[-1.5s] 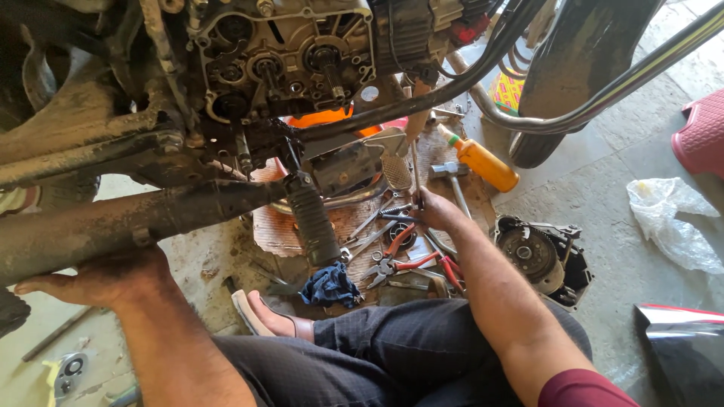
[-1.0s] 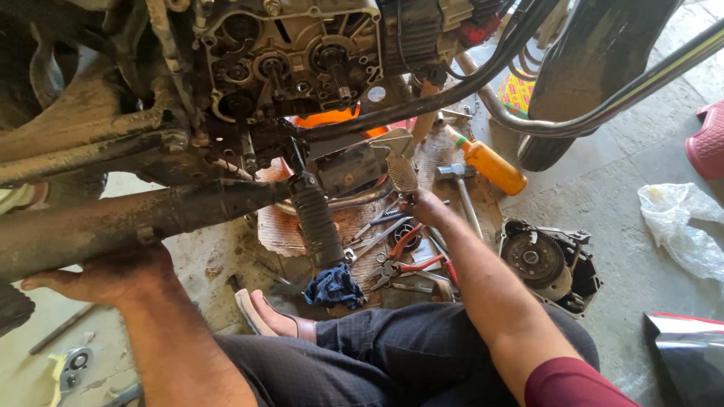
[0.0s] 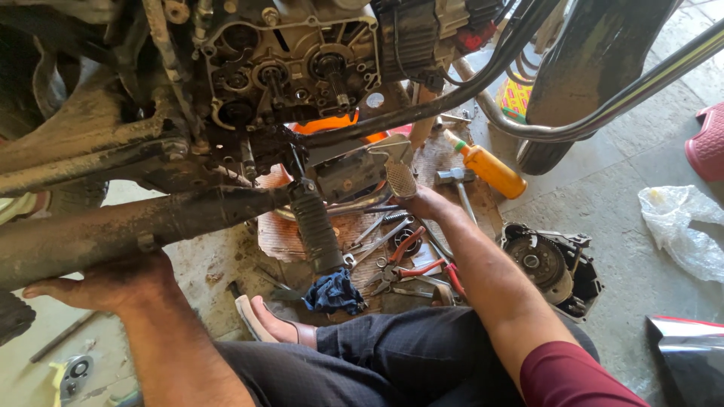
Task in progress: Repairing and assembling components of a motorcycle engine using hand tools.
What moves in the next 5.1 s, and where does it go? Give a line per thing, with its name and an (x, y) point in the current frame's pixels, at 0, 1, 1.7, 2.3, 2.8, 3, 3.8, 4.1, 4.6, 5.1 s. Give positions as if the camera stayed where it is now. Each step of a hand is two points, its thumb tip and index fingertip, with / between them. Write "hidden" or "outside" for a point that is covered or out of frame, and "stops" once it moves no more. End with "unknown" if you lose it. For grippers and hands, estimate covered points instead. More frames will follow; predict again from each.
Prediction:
left hand: (28, 303)/(60, 221) (34, 307)/(61, 231) (35, 299)/(65, 219) (41, 302)/(68, 235) (39, 303)/(66, 235) (42, 304)/(64, 237) (38, 302)/(60, 232) (38, 301)/(68, 231) (39, 302)/(59, 230) (42, 301)/(64, 235)
right hand: (393, 198)/(389, 196) (394, 206)/(398, 193) (400, 204)/(414, 209) (403, 195)/(403, 192) (406, 199)/(408, 186) (404, 200)/(408, 193) (399, 195)/(408, 187) (402, 196)/(409, 192) (402, 197)/(416, 182) (404, 192)/(407, 190)

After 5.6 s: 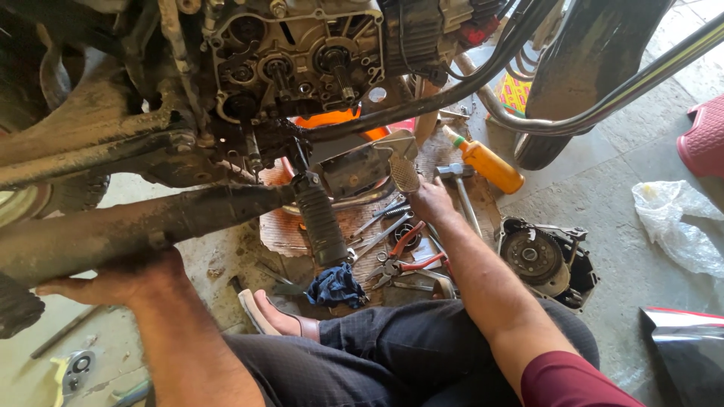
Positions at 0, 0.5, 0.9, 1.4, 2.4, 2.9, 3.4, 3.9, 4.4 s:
metal T-handle socket wrench: (407, 200) (405, 208) (403, 203) (406, 203) (414, 212) (401, 204) (423, 186) (485, 184) (480, 197)
left hand: (43, 298)/(75, 223) (41, 297)/(62, 224) (43, 297)/(65, 234) (43, 296)/(64, 227) (46, 295)/(68, 226) (46, 293)/(67, 227) (42, 294)/(64, 228) (46, 290)/(69, 214) (49, 294)/(69, 211)
right hand: (410, 189)/(411, 181) (403, 184)/(411, 182) (405, 192)/(406, 180) (397, 192)/(408, 185) (400, 186)/(399, 184) (401, 184)/(403, 177) (417, 193)/(417, 182) (494, 201)/(497, 201) (494, 213)/(491, 211)

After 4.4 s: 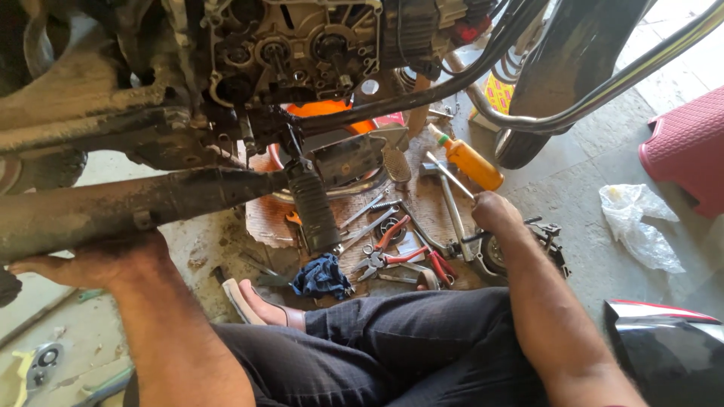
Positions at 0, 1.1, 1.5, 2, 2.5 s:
metal T-handle socket wrench: (464, 190) (461, 192) (440, 195) (418, 188) (413, 199)
left hand: (20, 283)/(42, 195) (22, 281)/(42, 199) (17, 274)/(43, 204) (26, 269)/(43, 196) (8, 253)/(31, 188)
right hand: (477, 206)/(473, 204) (473, 205)/(478, 209) (445, 212)/(449, 216) (438, 107)/(417, 106) (431, 98)/(413, 108)

